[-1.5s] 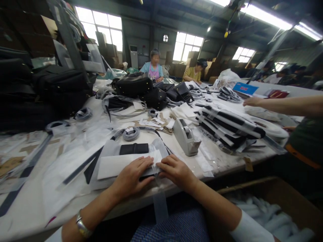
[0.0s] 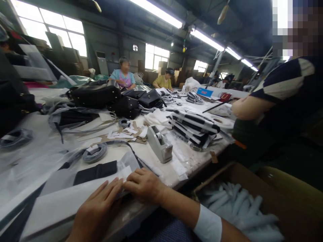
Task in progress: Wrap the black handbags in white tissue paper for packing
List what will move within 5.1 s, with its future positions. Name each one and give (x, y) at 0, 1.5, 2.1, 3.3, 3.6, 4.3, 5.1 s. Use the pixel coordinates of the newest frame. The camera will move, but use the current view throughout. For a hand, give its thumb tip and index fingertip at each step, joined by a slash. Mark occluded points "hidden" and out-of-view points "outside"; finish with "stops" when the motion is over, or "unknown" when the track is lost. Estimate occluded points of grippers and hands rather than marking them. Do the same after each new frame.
black handbag with white tissue covering: (86, 195) (88, 193) (87, 193) (79, 197) (78, 197) (86, 193) (81, 195)
white tissue paper strip: (125, 171) (129, 206) (128, 208) (124, 180) (124, 178) (126, 179) (127, 179)
left hand: (118, 198)/(123, 182) (116, 197)/(123, 190) (119, 200)/(125, 195) (113, 202)/(118, 188) (116, 199)/(123, 186) (113, 196)/(125, 184) (110, 196)/(127, 179)
right hand: (126, 190)/(125, 186) (136, 223)/(125, 224) (133, 238)/(124, 238) (129, 179)/(123, 182) (123, 178)/(128, 177) (123, 172)/(124, 165) (165, 139)/(165, 145)

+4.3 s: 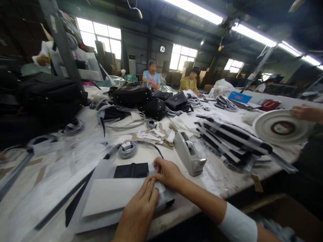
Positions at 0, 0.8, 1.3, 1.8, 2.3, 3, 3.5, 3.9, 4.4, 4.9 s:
white tissue paper strip: (157, 185) (157, 184) (157, 186) (157, 184) (159, 185) (155, 178) (157, 177) (157, 179) (158, 181) (158, 183)
piece of clear tape: hidden (198, 154) (205, 157) (205, 171) (209, 183) (155, 180) (153, 180) stops
right hand: (153, 176)/(154, 168) (200, 150)/(198, 157) (208, 153)/(206, 156) (207, 166)/(208, 173) (211, 183)/(211, 186) (157, 183)/(160, 182) (154, 167)/(156, 184) unknown

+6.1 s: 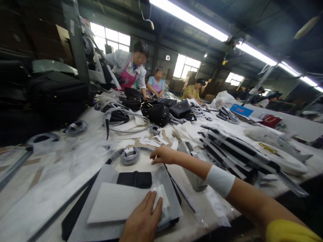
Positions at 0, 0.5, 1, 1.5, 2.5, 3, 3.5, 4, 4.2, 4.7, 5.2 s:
black handbag with white tissue covering: (126, 200) (127, 192) (128, 197) (126, 192) (124, 197) (125, 203) (131, 202) (157, 204) (161, 205) (156, 202) (156, 202)
white tissue paper strip: (159, 195) (158, 192) (157, 190) (157, 190) (156, 188) (158, 195) (157, 195) (180, 194) (180, 191) (180, 195) (180, 195)
left hand: (145, 212)/(160, 199) (144, 205)/(159, 198) (148, 211)/(160, 197) (150, 208)/(159, 196) (160, 218)/(162, 205) (159, 214)/(164, 199) (156, 228)/(161, 212) (139, 239)/(152, 220) (142, 237)/(151, 219) outside/(145, 224) outside/(143, 225)
right hand: (151, 167)/(149, 162) (155, 186)/(147, 173) (154, 172)/(147, 168) (156, 175)/(145, 170) (162, 174)/(152, 167) (167, 195)/(156, 188) (166, 223)/(162, 208) (199, 214)/(189, 203) (179, 232)/(173, 210) outside/(146, 219) outside/(150, 223)

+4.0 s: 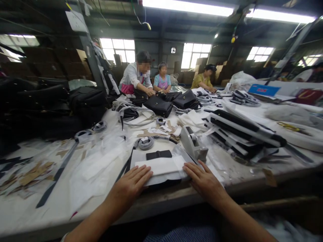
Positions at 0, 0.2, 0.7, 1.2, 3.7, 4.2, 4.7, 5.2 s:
black handbag with white tissue covering: (157, 167) (159, 167) (157, 167) (157, 166) hidden hidden (151, 159) (153, 156)
white tissue paper strip: (179, 165) (178, 162) (178, 165) (178, 165) (178, 165) (175, 157) (173, 150) (172, 148)
white tissue paper strip: hidden hidden hidden hidden (222, 163) (205, 196) (180, 185) (159, 175)
left hand: (144, 183)/(153, 174) (147, 183)/(152, 175) (144, 193)/(149, 178) (144, 186)/(148, 179) unknown
right hand: (193, 177)/(184, 168) (172, 183)/(167, 168) (156, 191)/(150, 176) (156, 187)/(152, 177) (240, 151)/(235, 149) (202, 189)/(197, 181) unknown

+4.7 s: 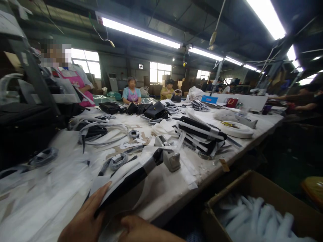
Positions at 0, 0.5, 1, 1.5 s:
black handbag with white tissue covering: (124, 180) (125, 177) (119, 174) (120, 173)
white tissue paper strip: (147, 163) (146, 161) (137, 157) (137, 157)
white tissue paper strip: (158, 199) (135, 197) (119, 202) (120, 206)
left hand: (99, 202)/(104, 184) (97, 202)/(102, 182) (88, 202)/(91, 184) (87, 202)/(91, 184)

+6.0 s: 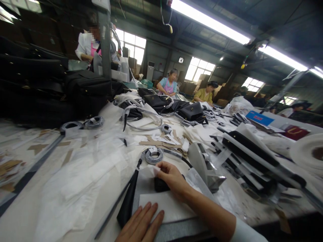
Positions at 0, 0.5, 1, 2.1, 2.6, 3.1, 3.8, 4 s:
black handbag with white tissue covering: hidden hidden (173, 201) (176, 199) (187, 189) (189, 185) stops
white tissue paper strip: hidden (199, 202) (199, 202) (200, 202) (202, 185) (203, 180) stops
white tissue paper strip: (150, 173) (147, 203) (145, 219) (156, 228) (158, 188) (160, 179) (161, 178) (165, 183)
right hand: (152, 171)/(154, 172) (152, 222)/(138, 221) (155, 224)/(138, 224) outside (160, 222)/(164, 199) (154, 207)/(148, 198) (139, 200)/(140, 197) (145, 221)/(142, 223)

